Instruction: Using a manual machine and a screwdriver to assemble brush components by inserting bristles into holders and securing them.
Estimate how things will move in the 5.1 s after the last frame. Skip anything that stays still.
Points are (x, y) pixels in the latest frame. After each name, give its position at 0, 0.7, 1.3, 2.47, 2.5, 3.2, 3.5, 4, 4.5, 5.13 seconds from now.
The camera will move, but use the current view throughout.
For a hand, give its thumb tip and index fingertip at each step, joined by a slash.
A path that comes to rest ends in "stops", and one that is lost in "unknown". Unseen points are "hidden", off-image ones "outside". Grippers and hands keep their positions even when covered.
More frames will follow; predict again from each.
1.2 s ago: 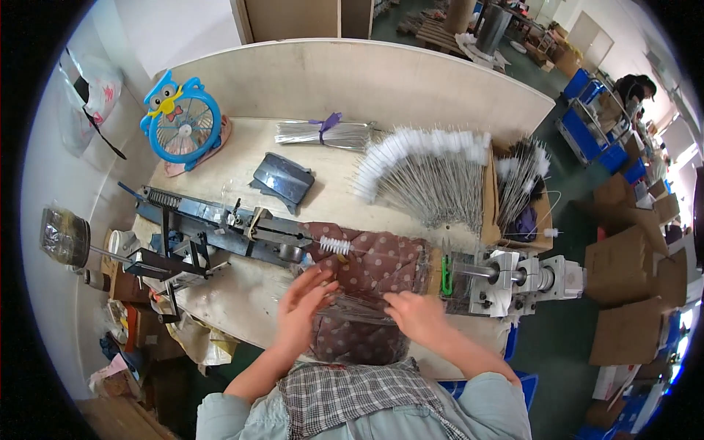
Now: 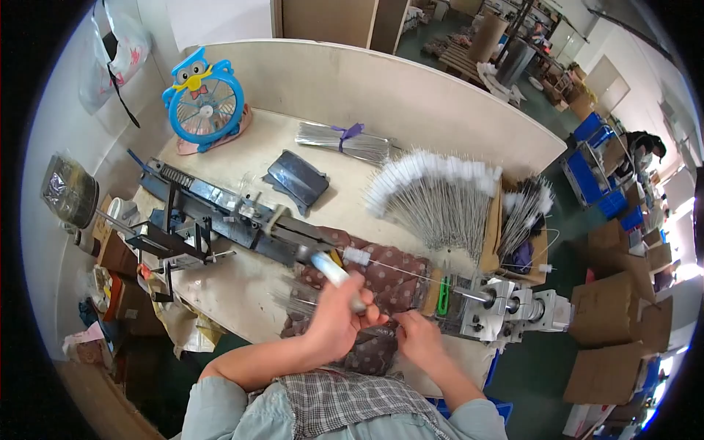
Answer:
white machine lever handle: (337, 276) (309, 277) (309, 277) (326, 286) (326, 285) (311, 277) (311, 277) (311, 277) hidden hidden
yellow bristle clamp tool: (336, 257) (336, 257) (336, 257) (332, 257) (332, 257) (339, 269) (345, 277) (377, 263) (374, 267) (349, 257)
thin metal wire stem: (385, 320) (439, 273) (433, 273) hidden hidden (355, 262) (355, 262) (355, 262) (355, 262) hidden
tuft of white bristles: hidden hidden hidden hidden hidden hidden (222, 261) (360, 258) (343, 251) (340, 252)
left hand: (337, 265)/(347, 276) (412, 283)/(415, 277) (398, 247)/(399, 241) (332, 275)/(327, 286) (332, 273)/(331, 284) (227, 262)/(236, 266) (219, 261)/(226, 265) (353, 267)/(362, 272) (343, 260)/(350, 263) (323, 247)/(352, 258)
right hand: (402, 329)/(396, 317) (469, 275)/(466, 265) (442, 280)/(444, 275) (344, 254)/(343, 247) (348, 257)/(348, 249) (341, 277)/(345, 267) (350, 284)/(355, 275) (391, 267)/(391, 256) (387, 273)/(388, 262) (355, 253)/(357, 246)

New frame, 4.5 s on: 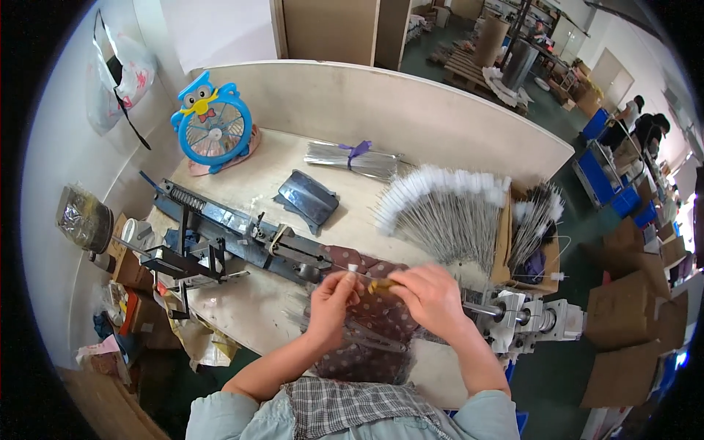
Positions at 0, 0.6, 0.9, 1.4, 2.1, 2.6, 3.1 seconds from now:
yellow bristle clamp tool: (382, 285) (359, 275) (345, 276) (347, 271) (347, 268) (348, 272) (355, 269)
left hand: (352, 278)/(360, 280) (332, 266)/(361, 276) (321, 268)/(343, 269) (343, 274)/(347, 271) (343, 275)/(351, 270) (335, 272)/(352, 268) (347, 272)/(352, 271)
right hand: (394, 289)/(396, 279) (364, 271)/(366, 264) (346, 278)/(353, 260) (359, 282)/(358, 269) (362, 285)/(359, 266) (354, 284)/(352, 264) (364, 283)/(363, 267)

